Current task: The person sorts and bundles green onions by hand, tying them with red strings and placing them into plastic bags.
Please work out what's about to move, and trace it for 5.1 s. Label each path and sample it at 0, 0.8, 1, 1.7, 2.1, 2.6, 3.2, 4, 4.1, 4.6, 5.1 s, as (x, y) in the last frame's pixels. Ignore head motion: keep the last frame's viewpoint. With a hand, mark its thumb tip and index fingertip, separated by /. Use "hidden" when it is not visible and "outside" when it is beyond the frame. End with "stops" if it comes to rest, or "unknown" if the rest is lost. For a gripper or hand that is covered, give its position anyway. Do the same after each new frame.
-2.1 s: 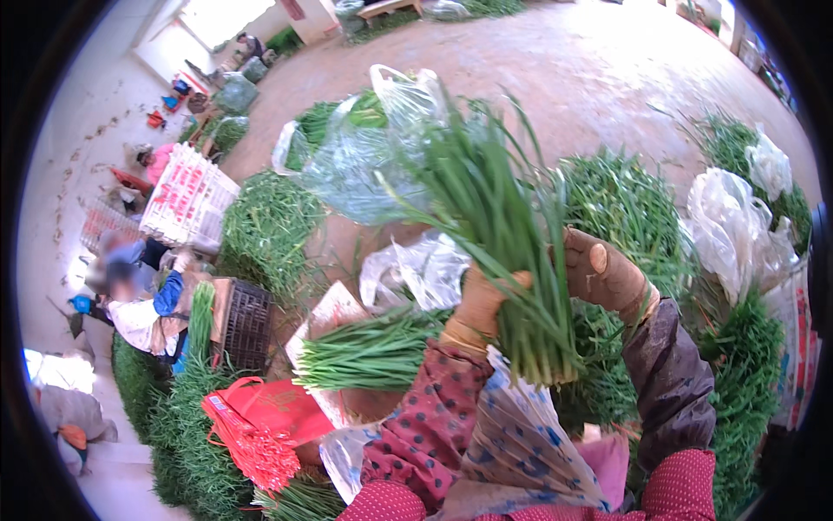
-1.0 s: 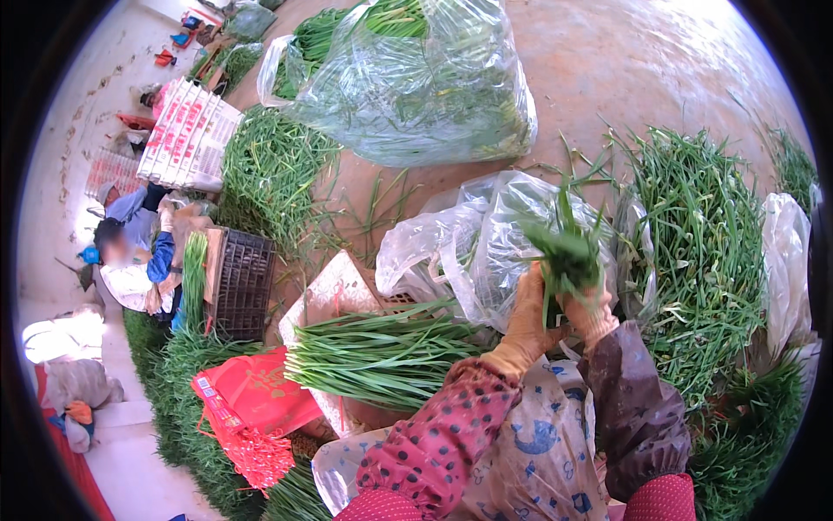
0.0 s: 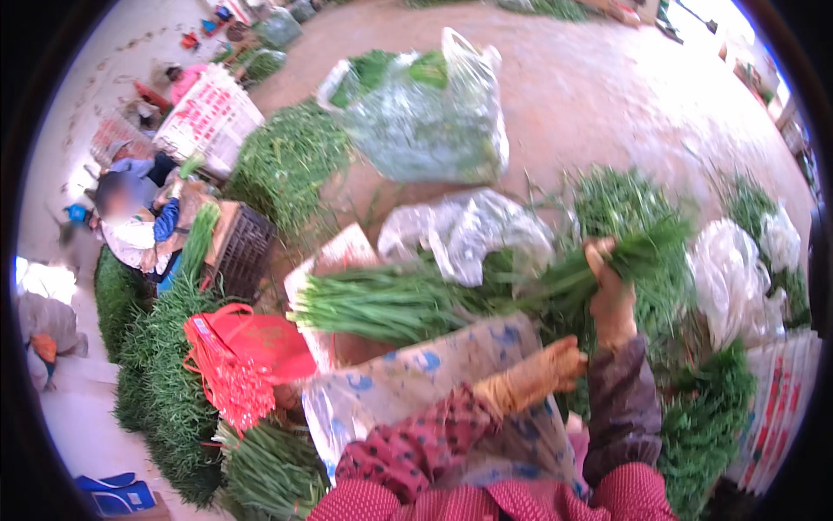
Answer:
bunch of green onions: (609, 264) (512, 330) (522, 337) (528, 394) (498, 384) (500, 401) (518, 416) (530, 378) (532, 378) (513, 374) (511, 366)
left hand: (571, 356)/(581, 345) (518, 346)/(538, 350) (517, 367)/(538, 370) (492, 453)/(516, 423) (472, 444)/(494, 417) (471, 458)/(492, 433) (492, 464)/(496, 452) (469, 416)/(497, 366) (470, 406)/(508, 368) (454, 401)/(491, 364) (465, 405)/(480, 362)
right hand: (593, 264)/(585, 254) (556, 420)/(551, 393) (526, 403)/(521, 366) (633, 317)/(631, 313) (591, 349)/(581, 346) (605, 346)/(604, 339) (641, 352)/(650, 339) (655, 295)/(646, 300) (666, 299)/(659, 304) (619, 367)/(629, 349) (602, 354)/(603, 346)

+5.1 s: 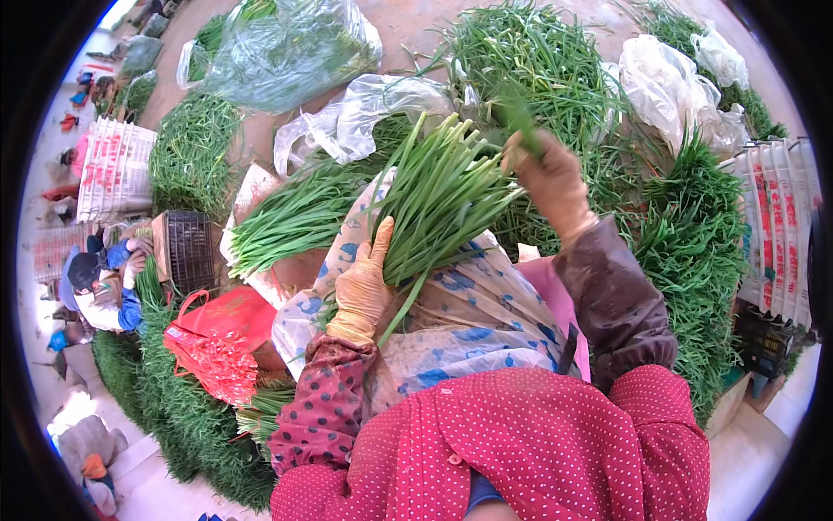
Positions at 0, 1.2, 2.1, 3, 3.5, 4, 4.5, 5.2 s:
bunch of green onions: (427, 211) (425, 213) (427, 214) (437, 227) (428, 218) (404, 193) (404, 194) (394, 196)
left hand: (401, 271)/(388, 217) (405, 271)/(375, 221) (402, 266)/(377, 218) (391, 261)/(403, 226) (394, 257)/(382, 210) (387, 271)/(383, 213) (393, 273)/(404, 227) (384, 286)/(406, 244)
right hand: (513, 157)/(508, 146) (671, 102)/(667, 103) (590, 108)/(586, 106) (583, 130)/(575, 126) (467, 139)/(459, 134) (589, 68)/(579, 67) (457, 172)/(466, 133) (478, 131)/(468, 136)

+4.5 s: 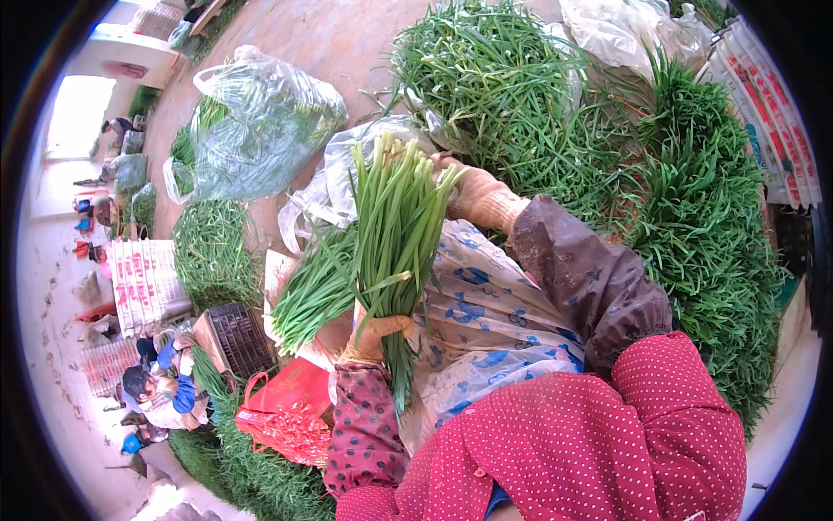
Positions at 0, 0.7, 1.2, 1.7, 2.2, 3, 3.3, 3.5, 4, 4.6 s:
bunch of green onions: (393, 247) (385, 253) (391, 254) (399, 261) (377, 285) (352, 284) (347, 278) (352, 276) (348, 261) (422, 289)
left hand: (406, 322)/(406, 276) (401, 336)/(412, 291) (402, 339)/(417, 299) (398, 351)/(423, 314) (369, 359)/(405, 335) (360, 364)/(390, 326) (359, 353)/(400, 305) (361, 357)/(401, 306) (368, 353)/(403, 300) (440, 372)/(421, 320)
right hand: (436, 207)/(432, 165) (430, 168)/(427, 173) (453, 117)/(465, 114) (441, 157)/(403, 114) (393, 149)/(386, 145) (396, 220)/(393, 206) (413, 157)/(412, 146) (477, 71)/(483, 62) (472, 169)/(430, 190) (423, 161)/(376, 199)

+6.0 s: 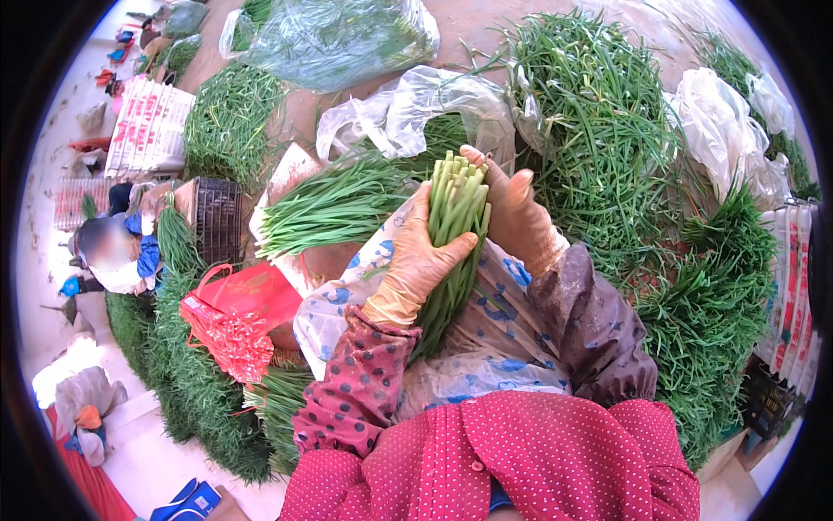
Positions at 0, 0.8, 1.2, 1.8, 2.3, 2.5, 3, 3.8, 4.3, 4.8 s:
bunch of green onions: (449, 247) (634, 79) (671, 85) (405, 282) (414, 313) (413, 309) (405, 311) (400, 302) (381, 301) (330, 224)
left hand: (475, 240)/(419, 178) (457, 254)/(447, 194) (447, 250)/(432, 148) (337, 252)/(422, 197) (346, 280)/(442, 214) (374, 270)/(432, 225) (367, 282)/(418, 238) (322, 258)/(415, 228) (321, 268)/(371, 190) (308, 197)/(260, 139)

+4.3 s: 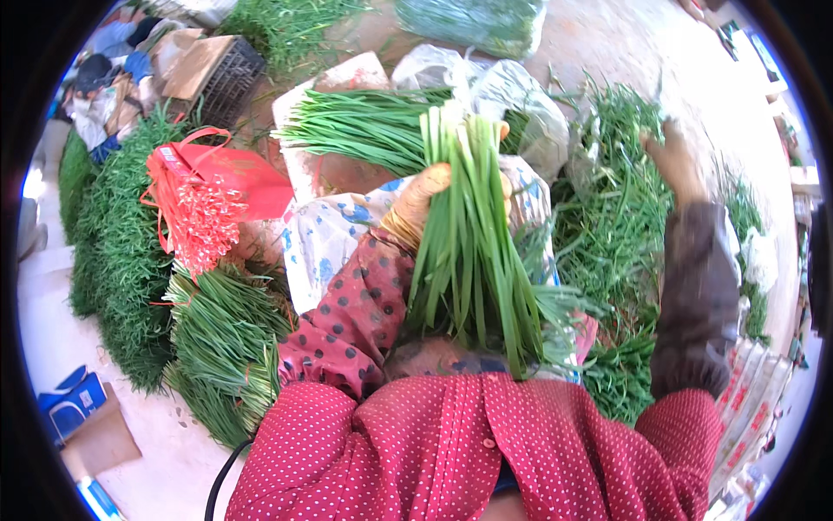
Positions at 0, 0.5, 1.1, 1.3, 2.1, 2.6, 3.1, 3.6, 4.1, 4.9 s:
bunch of green onions: (466, 234) (499, 136) (447, 101) (430, 98) (410, 78) (350, 125) (341, 123) (363, 123) (367, 130) (351, 136)
red tying string: hidden hidden (310, 178) (310, 178) (310, 178) (310, 178) (310, 178) (310, 178) (310, 178) (360, 85)
left hand: (442, 169)/(500, 134) (542, 105)/(485, 22) (428, 63)/(416, 58) (401, 70)/(397, 58) (314, 122)/(314, 119) (282, 119)/(286, 117) (227, 93)/(198, 96) (304, 156)/(314, 119) (312, 132)/(335, 102) (326, 138)/(340, 109)
right hand: (640, 125)/(650, 121) (477, 186)/(526, 92) (458, 150)/(471, 65) (439, 128)/(449, 74) (404, 99)/(409, 61) (350, 134)/(356, 101) (347, 134)/(349, 102) (338, 140)/(321, 108) (373, 165)/(362, 138) (354, 87)/(367, 84)

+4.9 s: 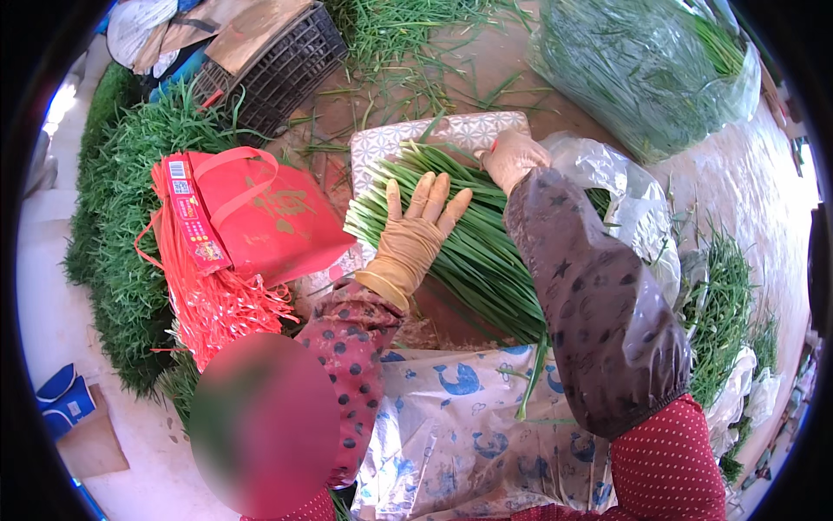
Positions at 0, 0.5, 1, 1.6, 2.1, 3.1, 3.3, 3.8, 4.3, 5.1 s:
bunch of green onions: (469, 234) (469, 234) (469, 234) (469, 234) (469, 234) (469, 234) (469, 234) (469, 234) (469, 234) (520, 252)
red tying string: (491, 150) (449, 154) (447, 188) (449, 185) (447, 188) (446, 193) (443, 197) (434, 211) (440, 207) hidden
left hand: (431, 224)/(464, 190) (432, 223)/(447, 182) (419, 259)/(440, 204) (389, 300)/(404, 297) (404, 267)/(408, 265) (443, 209)/(441, 206) (441, 212)/(439, 210) (435, 212)/(440, 216) (437, 212)/(440, 215) (395, 240)/(404, 214)
right hand: (485, 154)/(499, 151) (456, 160)/(460, 161) (454, 203)/(453, 186) (455, 202)/(454, 183) (453, 205)/(453, 188) (460, 201)/(453, 180) (460, 205)/(452, 183) (450, 218)/(444, 196) (447, 215)/(446, 199) (430, 231)/(428, 209)

